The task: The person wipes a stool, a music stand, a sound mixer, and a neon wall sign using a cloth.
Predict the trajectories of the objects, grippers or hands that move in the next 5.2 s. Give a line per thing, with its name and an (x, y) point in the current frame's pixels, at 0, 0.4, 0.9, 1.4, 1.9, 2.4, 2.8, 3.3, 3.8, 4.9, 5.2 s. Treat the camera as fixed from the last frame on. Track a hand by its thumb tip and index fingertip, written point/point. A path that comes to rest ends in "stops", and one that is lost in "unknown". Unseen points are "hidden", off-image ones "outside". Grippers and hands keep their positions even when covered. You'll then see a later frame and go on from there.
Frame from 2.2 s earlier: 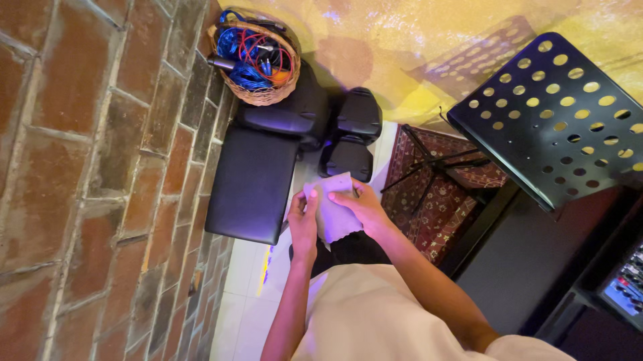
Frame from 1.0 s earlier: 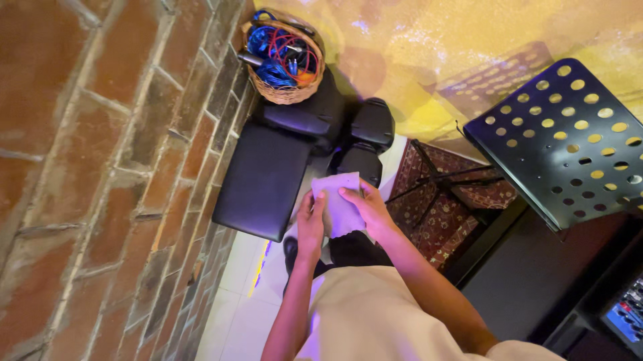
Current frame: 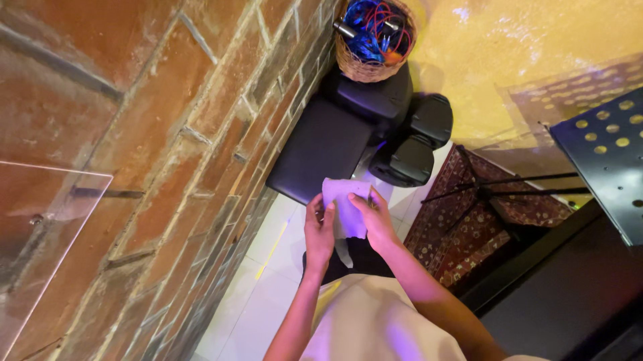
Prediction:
pale folded cloth: (346, 207) (350, 221) (374, 217) (377, 213) (333, 217) (329, 207) (334, 194) (329, 181) (323, 178) (329, 168) (318, 190)
left hand: (331, 204)/(324, 194) (345, 219)/(331, 206) (369, 216)/(354, 202) (362, 221)/(357, 210) (322, 223)/(322, 208) (318, 215)/(316, 203) (325, 202)/(322, 190) (308, 187)/(301, 177) (309, 191)/(309, 182) (303, 188)/(306, 176) (304, 184)/(303, 172)
right hand: (351, 196)/(352, 188) (358, 208)/(357, 198) (376, 215)/(375, 201) (379, 211)/(384, 199) (343, 217)/(352, 205) (337, 211)/(360, 195) (345, 198)/(356, 186) (337, 187)/(346, 178) (328, 195)/(328, 183) (323, 180)/(325, 164) (313, 201)/(312, 187)

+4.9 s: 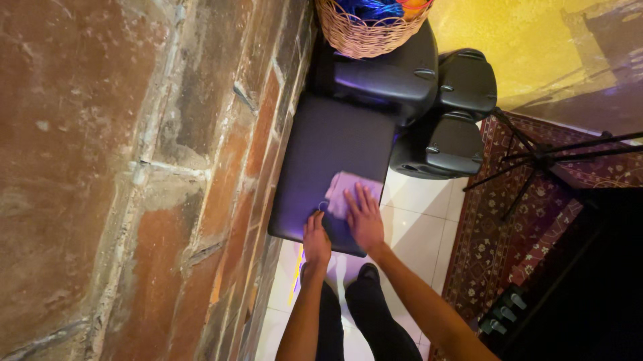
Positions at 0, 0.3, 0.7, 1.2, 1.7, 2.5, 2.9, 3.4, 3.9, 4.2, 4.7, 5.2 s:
pale folded cloth: (353, 195) (346, 232) (361, 194) (376, 128) (375, 129) (358, 207) (356, 209) (363, 217) (394, 233) (392, 237) (349, 211) (325, 240)
black padded stool: (333, 172) (333, 172) (333, 172) (333, 172) (333, 172) (333, 172) (334, 172) (345, 182) (369, 199) (371, 198) (369, 200) (366, 199)
left hand: (322, 229)/(322, 211) (322, 223)/(316, 206) (335, 199)/(334, 179) (351, 180)/(341, 155) (349, 184)/(340, 161) (334, 227)/(303, 232) (333, 230)/(296, 233) (343, 241)/(304, 243) (372, 261)/(337, 262) (335, 254)/(320, 246) (309, 248)/(308, 241) (301, 241)/(302, 237)
right hand: (349, 213)/(346, 191) (343, 250)/(336, 230) (357, 211)/(354, 189) (371, 145)/(373, 121) (371, 148)/(372, 124) (375, 203)/(405, 192) (369, 200)/(372, 197) (375, 208)/(373, 204) (405, 225)/(431, 212) (387, 245)/(392, 225) (350, 219)/(347, 199) (324, 255)/(315, 236)

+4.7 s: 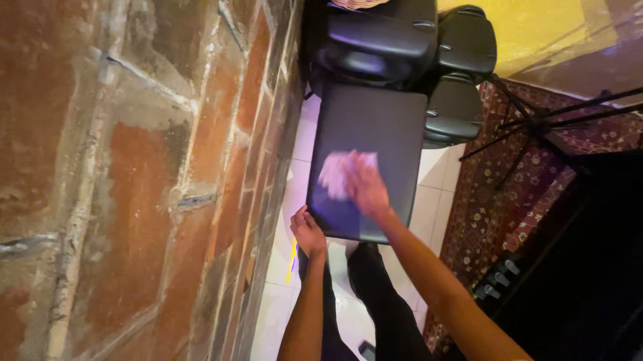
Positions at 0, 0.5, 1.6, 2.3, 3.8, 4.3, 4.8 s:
pale folded cloth: (347, 173) (322, 203) (323, 111) (413, 108) (338, 157) (388, 192) (346, 143)
left hand: (306, 214)/(305, 207) (297, 207)/(298, 203) (348, 167)/(337, 149) (351, 167)/(340, 153) (306, 174)/(301, 166) (346, 194)/(346, 185) (320, 192)/(315, 183)
right hand: (347, 182)/(345, 161) (322, 219)/(312, 199) (317, 123)/(310, 107) (407, 120)/(423, 103) (337, 174)/(329, 152) (383, 205)/(381, 183) (342, 158)/(338, 136)

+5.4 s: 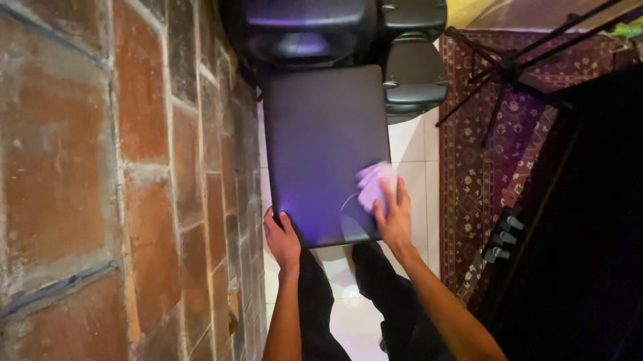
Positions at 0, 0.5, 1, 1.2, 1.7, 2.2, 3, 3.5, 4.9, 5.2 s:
pale folded cloth: (377, 186) (379, 178) (341, 159) (340, 159) (367, 180) (393, 191) (482, 186) (634, 179) outside outside
black padded stool: (328, 155) (323, 156) (289, 136) (288, 136) (287, 126) stops
left hand: (282, 213)/(272, 207) (275, 216)/(265, 212) (272, 188)/(261, 174) (306, 189)/(293, 171) (331, 181)/(328, 170) (371, 188)/(359, 172) (473, 176)/(465, 173) (619, 152)/(599, 159) outside outside
right hand: (373, 207)/(375, 185) (372, 184)/(388, 171) (336, 167)/(357, 153) (336, 167)/(356, 152) (392, 175)/(374, 164) (390, 206)/(394, 186) (500, 191)/(487, 187) outside outside outside

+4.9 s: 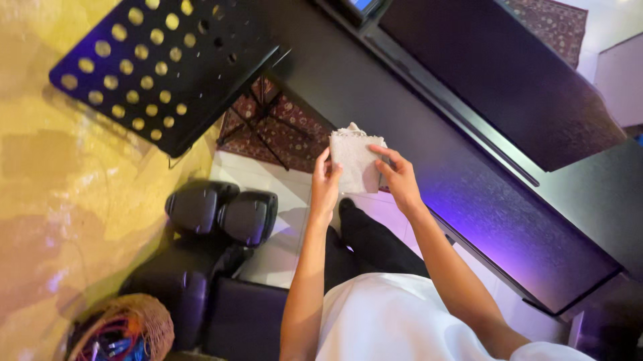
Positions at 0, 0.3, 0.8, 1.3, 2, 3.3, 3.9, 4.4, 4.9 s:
pale folded cloth: (356, 160) (369, 140) (380, 110) (380, 97) (376, 87) (377, 82) (388, 90) (428, 119) (398, 91)
left hand: (340, 165)/(332, 146) (354, 143)/(347, 127) (366, 119)/(357, 101) (361, 106)/(372, 88) (354, 104)/(363, 86) (354, 96)/(364, 79) (365, 104)/(373, 86) (407, 130)/(418, 115) (375, 104)/(385, 89)
right hand: (375, 161)/(369, 146) (391, 146)/(385, 132) (397, 121)/(395, 104) (390, 118)/(397, 98) (366, 107)/(376, 83) (364, 102)/(377, 79) (382, 109)/(395, 93) (423, 138)/(439, 121) (395, 106)/(407, 85)

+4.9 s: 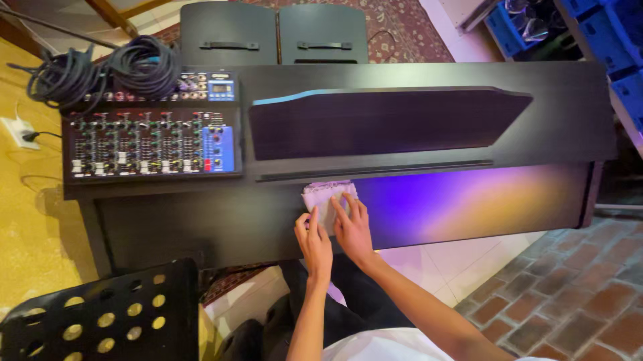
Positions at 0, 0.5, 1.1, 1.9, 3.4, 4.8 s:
pale folded cloth: (330, 203) (268, 205) (202, 208) (128, 220) (81, 217) (218, 191)
left hand: (320, 225)/(316, 208) (261, 223)/(255, 205) (221, 238)/(200, 221) (195, 233)/(172, 233) (129, 228)/(98, 222) (231, 207)/(214, 193)
right hand: (340, 218)/(334, 198) (280, 217)/(269, 195) (225, 218)/(201, 208) (165, 222)/(131, 218) (131, 235)/(102, 224) (250, 211)/(228, 196)

